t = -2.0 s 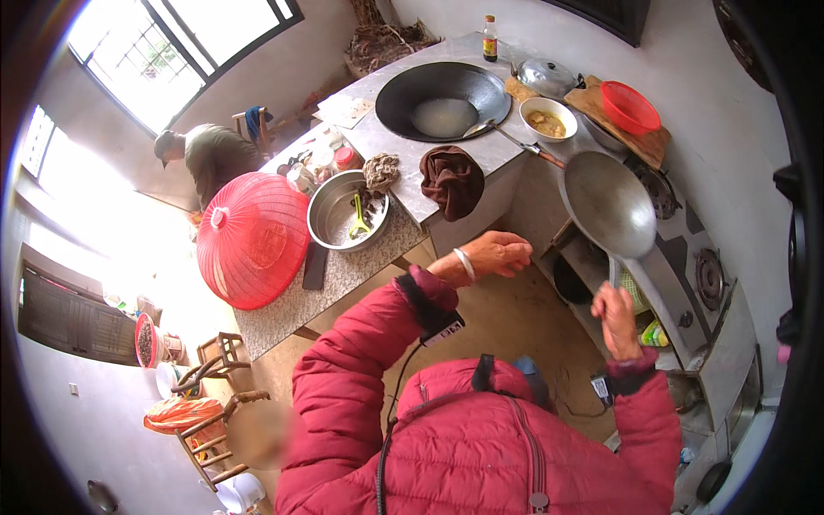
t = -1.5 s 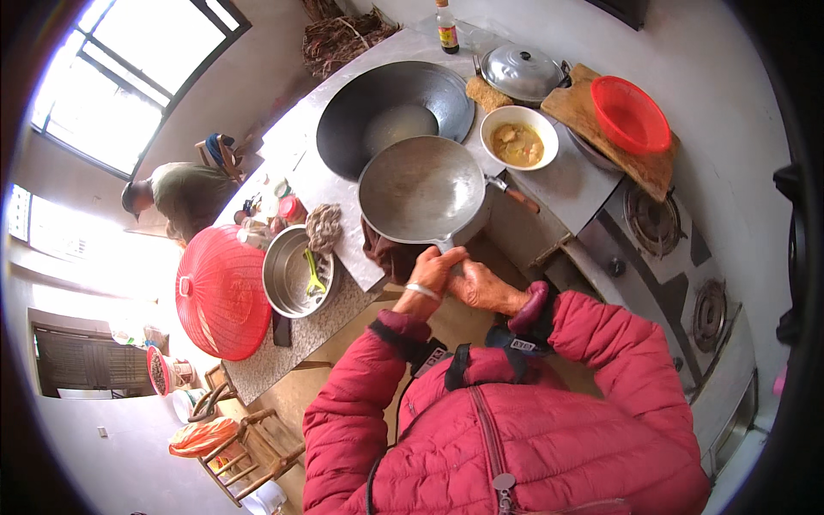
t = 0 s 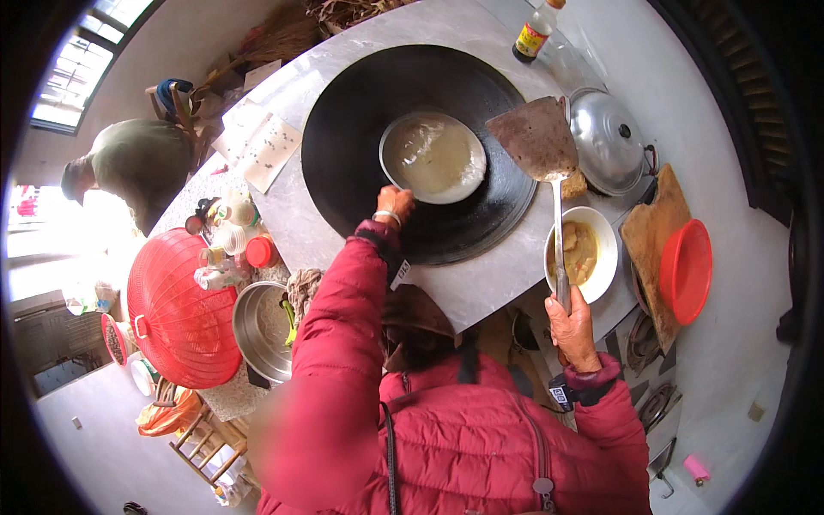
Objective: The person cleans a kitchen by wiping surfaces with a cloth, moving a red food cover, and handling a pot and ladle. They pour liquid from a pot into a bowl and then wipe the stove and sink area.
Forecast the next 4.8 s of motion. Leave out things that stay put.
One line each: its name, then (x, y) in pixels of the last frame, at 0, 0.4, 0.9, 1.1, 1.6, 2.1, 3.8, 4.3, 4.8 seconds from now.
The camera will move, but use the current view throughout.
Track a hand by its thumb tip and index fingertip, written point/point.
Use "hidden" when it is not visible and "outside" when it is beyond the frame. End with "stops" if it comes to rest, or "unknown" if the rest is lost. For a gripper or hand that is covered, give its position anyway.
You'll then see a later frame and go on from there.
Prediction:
large metal water scoop: (433, 157) (437, 167) (375, 230) (372, 237) (383, 224) stops
metal spatula with wooden handle: (554, 180) (555, 134) (501, 177) (460, 165) (416, 138) (446, 146) (446, 158) (409, 150) (461, 164)
left hand: (407, 191)/(406, 195) (412, 218)/(415, 222) (372, 290)/(376, 292) (372, 295)/(377, 297) (380, 279)/(387, 283) (380, 278)/(385, 281) (378, 286)/(384, 287) stops
right hand: (549, 300)/(553, 302) (577, 262)/(579, 252) (551, 161)/(529, 159) (504, 171)/(480, 166) (505, 194)/(481, 160) (528, 180)/(498, 157) (502, 181)/(481, 162) (515, 215)/(490, 180) (530, 182)/(502, 161)

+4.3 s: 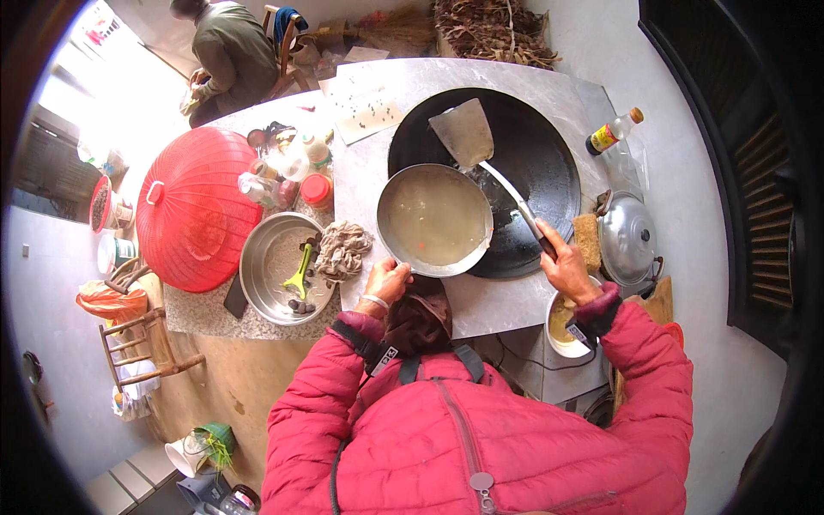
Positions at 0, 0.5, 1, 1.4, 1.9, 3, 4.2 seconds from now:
metal spatula with wooden handle: (491, 170) (520, 202) (497, 185) (496, 172) (528, 206) (486, 187) (492, 175)
right hand: (546, 255)/(540, 220) (566, 236)/(552, 212) (529, 231)/(523, 206) (553, 257)/(546, 221) (571, 233)/(556, 214) (555, 282)/(549, 242) (553, 263)/(547, 225)

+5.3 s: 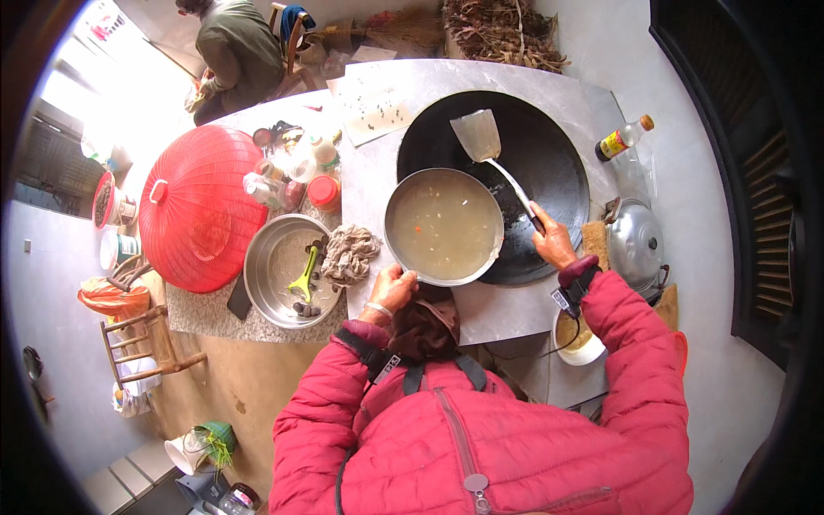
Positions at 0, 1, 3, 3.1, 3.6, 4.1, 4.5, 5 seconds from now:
metal spatula with wooden handle: (498, 167) (523, 213) (500, 147) (500, 148) (527, 201) (495, 166) (491, 140) (504, 181)
right hand: (538, 232)/(533, 201) (563, 237)/(549, 222) (554, 228)/(548, 195) (559, 234)/(553, 200) (573, 237)/(558, 212) (527, 214)/(520, 188) (552, 216)/(543, 182) (579, 268)/(562, 238)

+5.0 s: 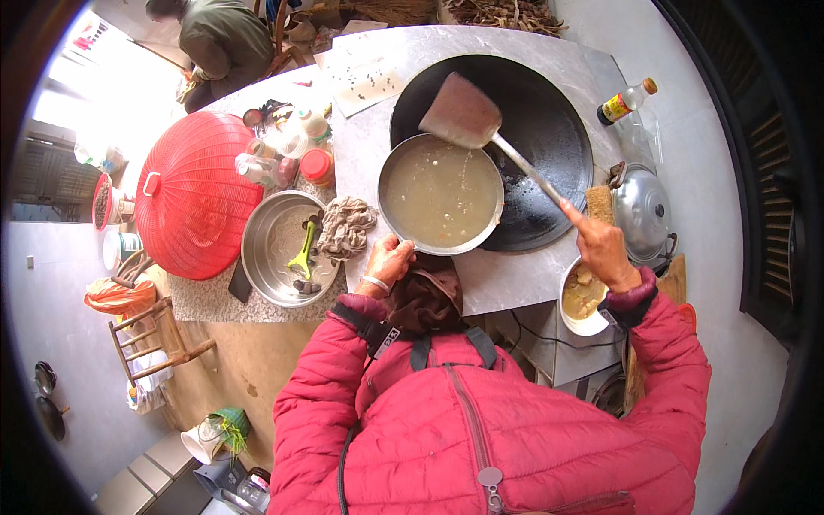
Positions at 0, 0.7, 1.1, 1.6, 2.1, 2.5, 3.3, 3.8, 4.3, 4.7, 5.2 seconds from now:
large metal water scoop: (440, 194) (442, 196) (441, 195) (428, 195) (353, 295) (277, 387) (205, 413) (162, 374) (141, 323) (142, 306) (139, 284)
metal spatula with wooden handle: (502, 144) (490, 125) (496, 99) (517, 162) (500, 177) (504, 169) (487, 176) stops
left hand: (411, 241)/(413, 245) (414, 240)/(418, 242) (414, 240)/(413, 250) (404, 246)/(408, 257) (364, 348)/(372, 354) (308, 421)/(317, 424) (231, 436)/(237, 439) (180, 399)/(184, 402) (151, 352)/(154, 355) (146, 335)/(149, 339) (141, 313)/(142, 317)
right hand: (584, 234)/(565, 203) (530, 171)/(522, 146) (572, 197)/(561, 159) (545, 228)/(547, 194) (518, 213)/(516, 190) (535, 198)/(537, 186) (342, 339)/(344, 335) (282, 320)/(289, 320) (284, 382)/(291, 384) (246, 402)/(254, 405) (175, 308)/(177, 306)

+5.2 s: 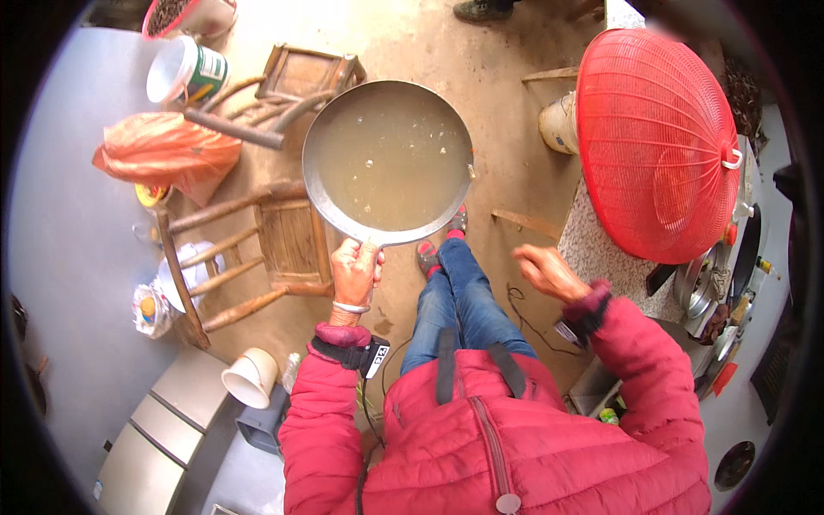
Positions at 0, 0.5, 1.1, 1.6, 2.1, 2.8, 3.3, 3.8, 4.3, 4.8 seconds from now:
large metal water scoop: (388, 164) (425, 50) (427, 50) (448, 57) (473, 79) (513, 91) (467, 52) (453, 41) (639, 385) (662, 435)
dirty white slop bucket: (561, 125) (561, 125) (588, 129) (569, 134) (505, 133) (502, 138) (502, 138) (502, 138) hidden hidden
left hand: (374, 238)/(376, 248) (368, 144)/(367, 156) (367, 106)/(366, 116) (385, 109)/(381, 116) (408, 126)/(403, 134) (452, 123)/(451, 118) (405, 83)/(399, 85) (376, 60)/(372, 64) (591, 337)/(579, 335) (643, 396)/(638, 396)
right hand: (528, 264)/(519, 258) (517, 141)/(513, 144) (591, 152)/(583, 157) (553, 164)/(551, 166) (475, 178)/(473, 181) (458, 234)/(453, 233) (488, 269)/(482, 261) (497, 386)/(494, 374) (464, 456)/(464, 451) (474, 462)/(472, 454)

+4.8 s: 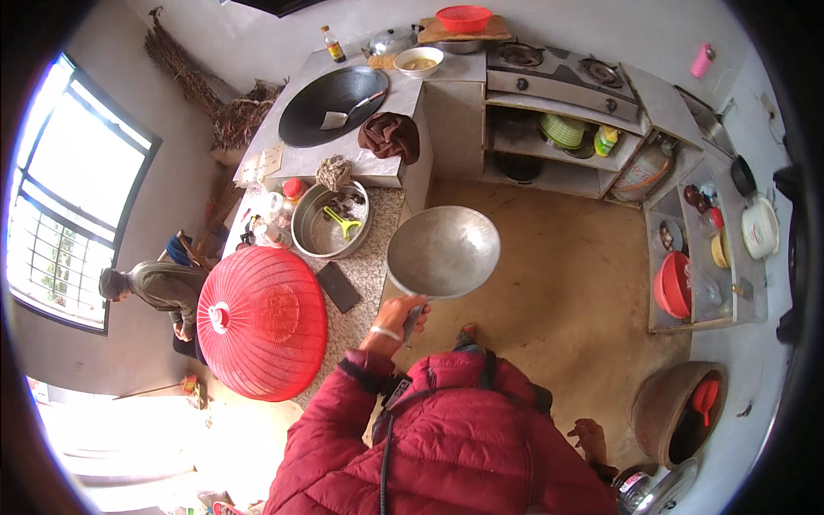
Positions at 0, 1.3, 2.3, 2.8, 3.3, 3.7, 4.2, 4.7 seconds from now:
large metal water scoop: (443, 252) (335, 134) (336, 117) (333, 120) stops
white bowl of soup: (418, 62) (418, 62) (417, 60) (412, 61) (364, 69) (299, 99) (264, 127) (263, 132)
left hand: (421, 296)/(424, 305) (348, 163)/(350, 167) (345, 134)/(348, 137) (347, 135)/(350, 138) (364, 131)/(357, 137) (404, 134)/(374, 136) (407, 140)/(380, 136) (398, 142)/(372, 136)
right hand: (578, 426)/(575, 423) (477, 102)/(474, 106) (449, 73)/(446, 75) (445, 72)/(442, 75) (394, 66)/(389, 72) (320, 89)/(316, 92) (278, 118)/(274, 124) (277, 125)/(273, 130)

